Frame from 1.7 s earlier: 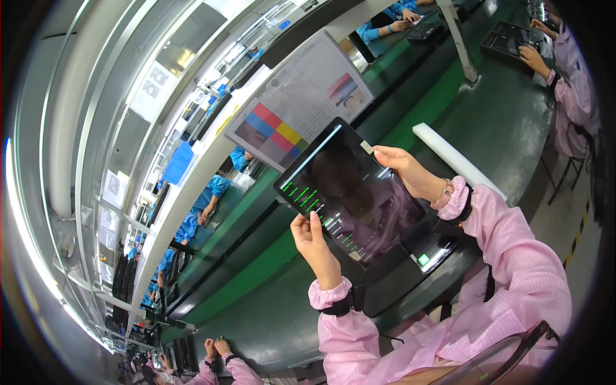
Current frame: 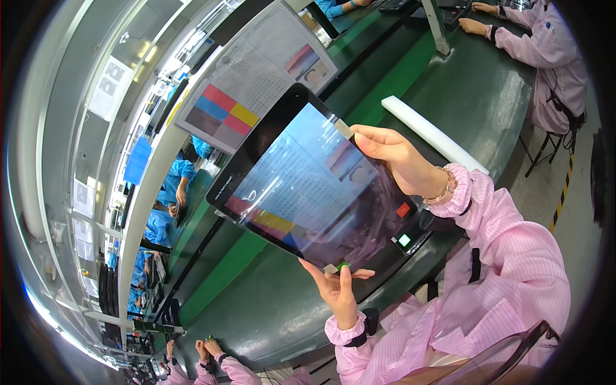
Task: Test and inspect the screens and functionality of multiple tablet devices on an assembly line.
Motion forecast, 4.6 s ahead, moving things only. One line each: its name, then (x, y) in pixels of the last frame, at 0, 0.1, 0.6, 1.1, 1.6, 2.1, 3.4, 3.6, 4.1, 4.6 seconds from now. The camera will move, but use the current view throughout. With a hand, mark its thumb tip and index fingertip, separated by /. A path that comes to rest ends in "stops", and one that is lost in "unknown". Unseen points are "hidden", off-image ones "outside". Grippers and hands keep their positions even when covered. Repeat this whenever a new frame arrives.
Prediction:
black tablet: (308, 183) (308, 184) (307, 184) (307, 208) (337, 221) (318, 228) (346, 251) stops
black tablet: (402, 194) (402, 194) (402, 194) (402, 194) (402, 194) (402, 194) (402, 194) (405, 185) (379, 190) (356, 241)
left hand: (347, 271)/(300, 259) (347, 272)/(300, 259) (343, 271)/(297, 262) (300, 277)/(291, 257) (314, 282)/(314, 264) (317, 280)/(318, 263) (378, 249)/(375, 240) (373, 246)/(377, 236) (349, 251)/(352, 236) (334, 282)/(336, 268)
right hand: (358, 138)/(338, 148) (357, 139)/(337, 149) (356, 139)/(336, 149) (350, 168)/(328, 175) (346, 154)/(329, 161) (368, 276)/(348, 270) (428, 179)/(418, 165) (421, 172)/(409, 170) (423, 184)/(405, 171) (347, 200)/(334, 160)

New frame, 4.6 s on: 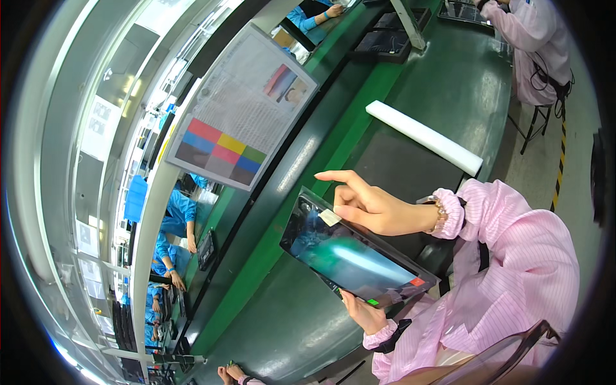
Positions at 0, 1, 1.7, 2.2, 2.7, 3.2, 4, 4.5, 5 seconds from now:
black tablet: (356, 255) (271, 169) (270, 164) (317, 192) (326, 195) (317, 201) (314, 203) (313, 203) (365, 207)
left hand: (344, 295)/(344, 280) (292, 244)/(274, 228) (299, 226)/(276, 215) (292, 230)/(274, 221) (345, 264)/(307, 253) (364, 279)/(313, 272) (363, 283)/(311, 276) (360, 283)/(311, 276) (348, 272)/(353, 255)
right hand: (341, 216)/(323, 180) (305, 123)/(293, 143) (288, 118)/(280, 136) (352, 146)/(340, 162) (379, 153)/(367, 172) (374, 159)/(357, 177) (372, 160)/(354, 181) (374, 161)/(355, 179) (396, 125)/(365, 124)

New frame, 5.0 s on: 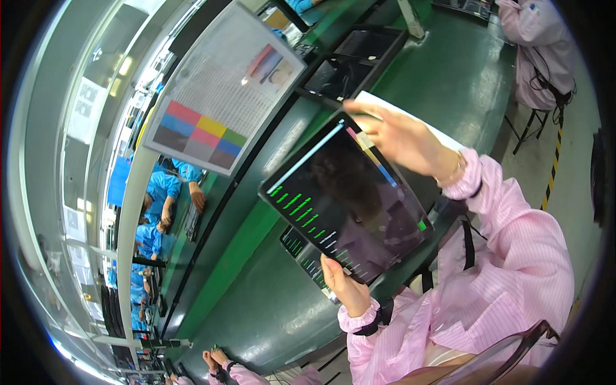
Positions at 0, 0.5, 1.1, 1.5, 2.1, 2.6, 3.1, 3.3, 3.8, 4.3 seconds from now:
black tablet: (310, 260) (310, 260) (290, 281) (240, 313) (233, 315) stops
black tablet: (346, 197) (376, 188) (348, 221) (273, 275) (263, 282) stops
black two-slot tray: (342, 241) (342, 241) (301, 263) (252, 299) (245, 301) stops
black two-slot tray: (351, 64) (351, 64) (351, 64) (351, 64) (351, 64) (334, 87) (342, 140) (348, 175) (354, 221) (353, 221)
black tablet: (337, 80) (337, 80) (337, 80) (337, 80) (337, 80) (315, 107) (324, 171) (329, 208) (329, 248) (331, 249)
black tablet: (366, 44) (366, 44) (366, 44) (366, 44) (366, 44) (351, 63) (357, 109) (364, 143) (377, 191) (375, 191)
white foam strip: (414, 123) (414, 123) (414, 123) (414, 123) (429, 126) (471, 119) (458, 99) (436, 102) (412, 145) (397, 135)
left hand: (327, 263)/(333, 246) (351, 227)/(356, 215) (417, 280)/(380, 261) (322, 309)/(285, 314) (338, 197)/(331, 186) (315, 151)/(310, 148) (349, 226)/(342, 223) (353, 272)/(348, 268) (347, 314)/(336, 308) (318, 282)/(300, 273)
right hand: (384, 114)/(351, 111) (419, 167)/(415, 149) (390, 199)/(390, 182) (288, 282)/(297, 260) (442, 156)/(440, 127) (478, 158)/(483, 127) (473, 126)/(475, 105) (455, 124)/(454, 106) (427, 154)/(416, 138) (372, 194)/(358, 184)

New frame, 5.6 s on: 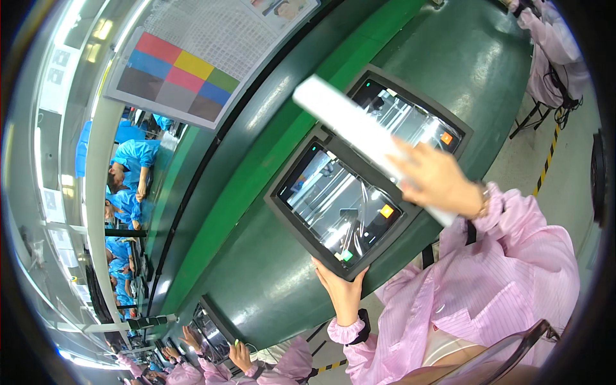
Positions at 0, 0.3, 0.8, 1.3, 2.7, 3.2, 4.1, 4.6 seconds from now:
black tablet: (404, 120) (398, 135) stops
white foam strip: (373, 146) (362, 171) (370, 169) (419, 102) (428, 73) (433, 79) stops
left hand: (367, 271)/(315, 261) (374, 277)/(337, 261) (377, 271)/(350, 253) (431, 226)/(417, 199) (321, 245)/(291, 230) (342, 238)/(321, 213) (300, 242)/(283, 229) (276, 301)/(269, 302)
right hand: (408, 186)/(392, 159) (389, 205)/(373, 184) (397, 201)/(380, 181) (441, 133)/(425, 112) (437, 95)/(425, 78) (381, 139)/(361, 127) (384, 193)/(366, 171) (365, 177)/(361, 174)

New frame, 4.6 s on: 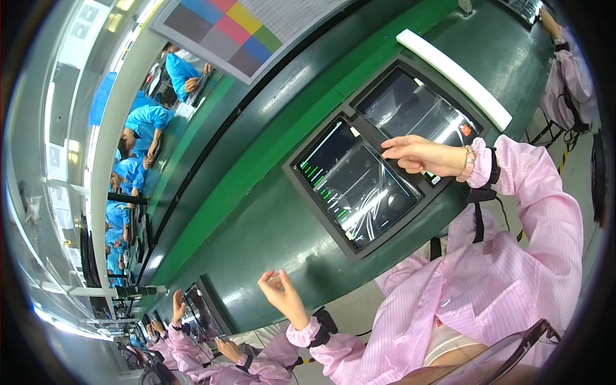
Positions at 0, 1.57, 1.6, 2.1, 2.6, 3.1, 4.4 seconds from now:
black tablet: (357, 183) (363, 179) (362, 177) (345, 154) (325, 89) (335, 103) (296, 58)
left hand: (280, 275)/(272, 275) (323, 238)/(333, 217) (320, 238)/(332, 216) (312, 231)/(319, 204) (283, 176)/(288, 146) (272, 131)/(284, 133) (319, 138)/(259, 117)
right hand: (390, 153)/(384, 153) (403, 92)/(395, 102) (398, 97)/(391, 106) (405, 79)/(376, 90) (395, 25)/(369, 37) (391, 46)/(371, 59) outside/(312, 9)

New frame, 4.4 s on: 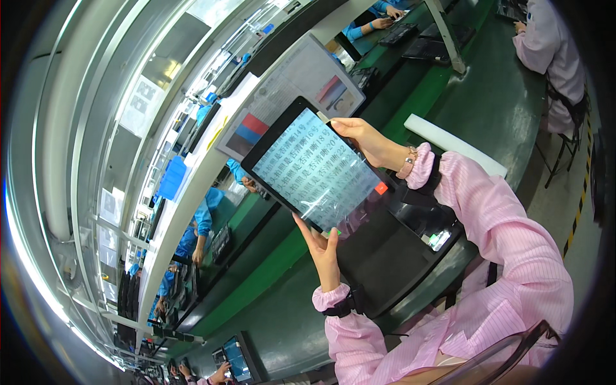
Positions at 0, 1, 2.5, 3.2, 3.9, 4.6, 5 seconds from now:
black tablet: (318, 171) (351, 206) (349, 210) (348, 210) (346, 211) (350, 224) (371, 245)
left hand: (335, 230)/(295, 216) (381, 287)/(341, 270) (377, 292)/(341, 280) (376, 292)/(340, 281) (371, 294)/(336, 285) (343, 295)/(340, 278) (347, 293)/(351, 281)
right hand: (333, 125)/(321, 138) (393, 165)/(379, 173) (389, 168)/(371, 179) (389, 167)/(373, 180) (389, 169)/(369, 178) (386, 184)/(372, 195) (382, 157)/(356, 175)

